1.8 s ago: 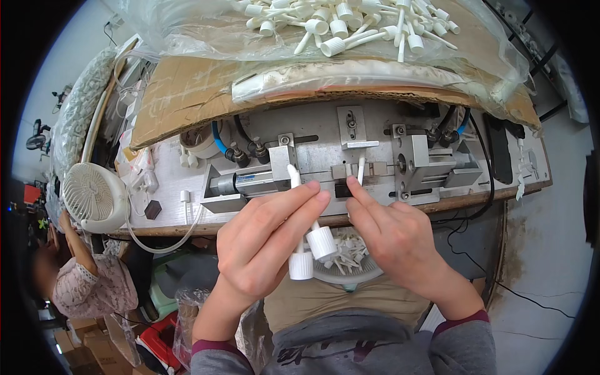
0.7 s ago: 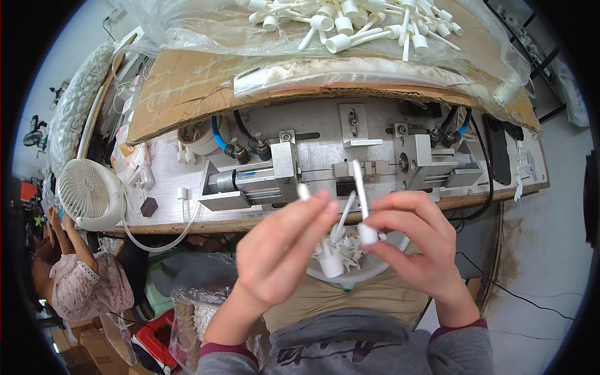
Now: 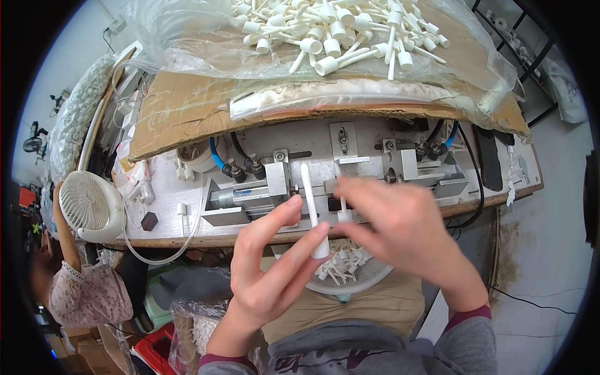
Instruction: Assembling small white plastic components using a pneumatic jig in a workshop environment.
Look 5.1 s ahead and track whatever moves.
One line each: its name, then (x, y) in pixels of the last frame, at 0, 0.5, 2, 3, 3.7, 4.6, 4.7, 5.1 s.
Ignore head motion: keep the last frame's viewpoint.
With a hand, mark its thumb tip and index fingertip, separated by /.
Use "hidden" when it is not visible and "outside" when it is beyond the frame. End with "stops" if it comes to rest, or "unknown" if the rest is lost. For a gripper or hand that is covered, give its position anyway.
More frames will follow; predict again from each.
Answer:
white plastic capped stem: (314, 214) (341, 182) hidden hidden hidden hidden hidden hidden
white plastic capped stem: hidden hidden (335, 162) (338, 175) hidden hidden hidden hidden
white plastic capped stem: hidden hidden hidden (404, 46) (411, 193) (364, 209) (354, 209) (341, 182)
left hand: (319, 257)/(320, 228) (343, 237)/(346, 218) (342, 207)/(348, 175) (340, 232)/(343, 212) (339, 247)/(331, 214) (357, 256)/(361, 230) (353, 254)/(356, 227) (342, 231)/(346, 211)
right hand: (346, 223)/(348, 198) (322, 80)/(348, 71) (414, 95)/(427, 82) (415, 53)/(414, 44) (424, 189)/(424, 182) (383, 188)/(387, 175) (387, 167)/(394, 151) (384, 64)/(385, 51)

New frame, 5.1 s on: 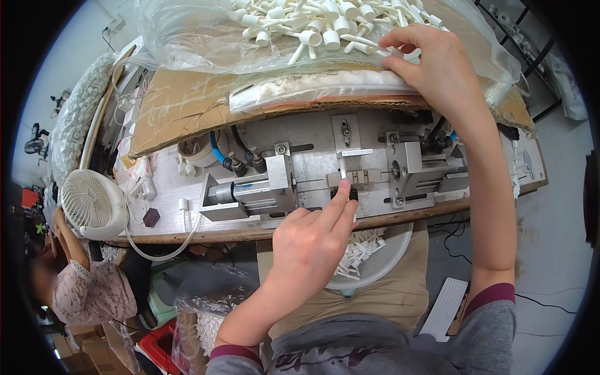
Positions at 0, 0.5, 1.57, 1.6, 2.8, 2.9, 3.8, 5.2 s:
white plastic capped stem: (343, 175) (343, 192) hidden hidden hidden hidden hidden hidden
white plastic capped stem: (377, 46) (383, 84) (343, 172) (343, 171) hidden hidden hidden hidden
white plastic capped stem: (386, 56) (400, 83) (381, 195) (380, 195) (360, 205) (343, 243) hidden hidden
left hand: (345, 225)/(349, 204) (358, 212)/(343, 169) (349, 225)/(351, 205) (350, 225)/(352, 205) (347, 279)/(345, 264) (343, 276)/(339, 268) (353, 266)/(347, 267) (314, 30)/(290, 8)
right hand: (386, 55)/(387, 42) (405, 108)/(400, 84) (387, 233)/(392, 207) (386, 232)/(390, 208) (359, 216)/(359, 191) (346, 252)/(341, 234) (350, 250)/(348, 246) (362, 37)/(330, 13)

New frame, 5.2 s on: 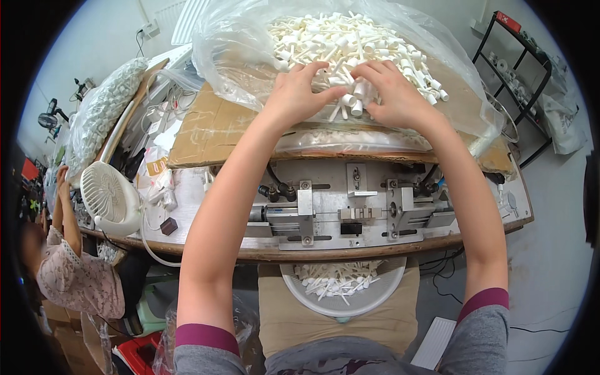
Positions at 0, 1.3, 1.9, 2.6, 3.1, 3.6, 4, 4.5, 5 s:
white plastic capped stem: (361, 91) (390, 195) (350, 208) hidden hidden hidden hidden hidden hidden
white plastic capped stem: hidden hidden (330, 152) (363, 229) (349, 210) hidden hidden hidden hidden
white plastic capped stem: hidden (317, 70) (328, 167) (343, 240) (307, 224) (346, 227) (350, 208) (353, 209) hidden
white plastic capped stem: hidden hidden hidden hidden hidden (393, 112) (472, 168) (514, 213) hidden
left hand: (341, 90)/(322, 66) (312, 85)/(306, 72) (330, 185)/(332, 165) (341, 254)/(343, 227) (326, 262)/(310, 216) (347, 258)/(348, 239) (349, 252)/(354, 235) (357, 258)/(360, 227) (337, 118)/(325, 96)
right hand: (376, 99)/(354, 76) (383, 226)/(392, 206) (362, 253)/(360, 240) (363, 259)/(371, 240) (360, 253)/(360, 241) (399, 117)/(401, 105) (487, 172)/(487, 166) (510, 209)/(512, 210) (475, 151)/(480, 142)

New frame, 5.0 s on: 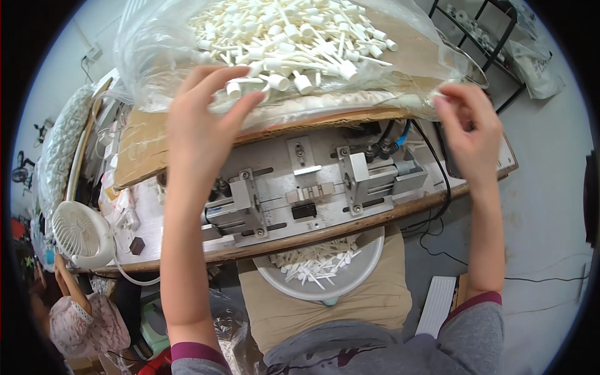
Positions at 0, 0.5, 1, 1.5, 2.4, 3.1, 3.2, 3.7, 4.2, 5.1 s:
white plastic capped stem: hidden (260, 96) (304, 203) (305, 185) hidden hidden hidden hidden hidden hidden
white plastic capped stem: hidden hidden hidden (359, 54) (305, 194) hidden hidden hidden hidden hidden
white plastic capped stem: hidden (304, 60) (326, 56) (372, 31) (357, 160) (305, 212) (304, 201) (304, 220) (304, 220) hidden
white plastic capped stem: hidden hidden hidden (406, 34) (411, 190) (364, 240) (373, 226) (342, 208) (311, 200) hidden
white plastic capped stem: hidden hidden hidden hidden hidden hidden hidden hidden (255, 70) (308, 196)
left hand: (260, 94)/(244, 73) (269, 112)/(258, 95) (307, 240)/(307, 216) (312, 236)/(312, 219) (316, 238)/(314, 220) (315, 250)/(312, 228) (313, 243)/(313, 223) (305, 202)/(305, 180) (264, 74)/(260, 60) (316, 243)/(315, 225)
right hand: (439, 100)/(444, 90) (311, 67)/(302, 48) (328, 62)/(316, 43) (373, 27)/(367, 20) (373, 179)/(386, 145) (354, 237)/(345, 215) (354, 238)/(356, 201) (342, 241)/(346, 221) (326, 236)/(322, 226) (290, 69)/(265, 49)

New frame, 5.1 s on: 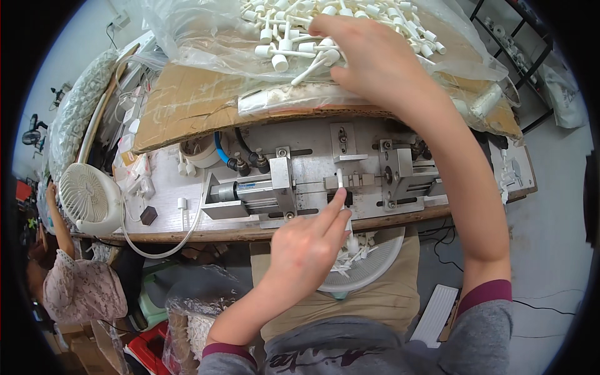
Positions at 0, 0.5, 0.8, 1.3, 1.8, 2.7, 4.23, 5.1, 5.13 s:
white plastic capped stem: (340, 185) (337, 172) (331, 221) hidden hidden hidden hidden hidden hidden
white plastic capped stem: hidden (355, 14) (359, 162) (345, 204) (338, 179) hidden hidden hidden hidden
white plastic capped stem: hidden (364, 14) (351, 133) (407, 196) (400, 220) (336, 180) (332, 220) hidden hidden
white plastic capped stem: hidden (371, 16) (378, 201) (427, 228) (439, 201) (412, 200) (355, 191) (336, 215) (336, 215)
white plastic capped stem: hidden hidden hidden hidden hidden hidden (339, 67) (337, 149) (337, 162)
left hand: (342, 234)/(344, 216) (342, 226)/(343, 206) (345, 198)/(330, 150) (348, 242)/(350, 219) (349, 232)/(352, 210) (349, 229)/(347, 207) (337, 80)/(325, 59) (338, 193)/(343, 162) (339, 206)/(345, 176)
right hand: (340, 52)/(317, 27) (358, 26)/(354, 19) (367, 159)/(354, 133) (396, 199)/(388, 178) (418, 187)/(407, 209) (417, 203)/(395, 201) (362, 224)/(364, 205) (404, 97)/(411, 78) (399, 84)/(408, 64)

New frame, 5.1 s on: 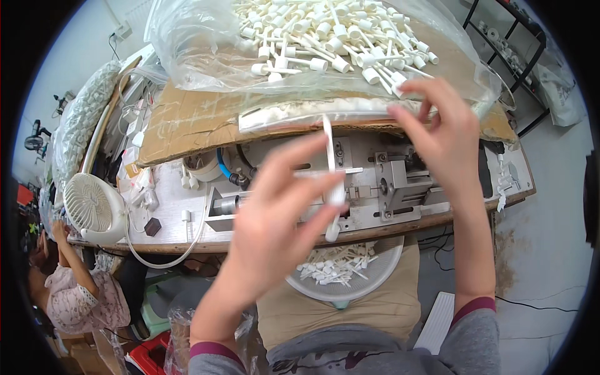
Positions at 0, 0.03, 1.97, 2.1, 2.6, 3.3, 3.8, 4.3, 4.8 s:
white plastic capped stem: (333, 164) (333, 177) hidden hidden hidden hidden hidden hidden hidden
white plastic capped stem: hidden hidden (336, 197) (335, 187) (336, 216) hidden hidden hidden hidden
bunch of white plastic stems: hidden hidden (374, 70) (372, 65) (388, 147) (379, 208) (365, 215) (361, 247) hidden
left hand: (335, 206)/(338, 177) (336, 219)/(340, 190) (338, 245)/(341, 229) (338, 236)/(341, 220) (361, 228)/(343, 174) (351, 242)/(351, 224) (346, 268)/(333, 251) (354, 299)/(355, 280) (357, 303)/(343, 277)
right hand: (398, 110)/(405, 90) (393, 97)/(402, 77) (374, 76)/(384, 61) (375, 79)/(377, 64) (401, 126)/(375, 130) (407, 187)/(394, 184) (403, 187)/(387, 191) (383, 215)/(370, 220) (371, 63)/(375, 47)

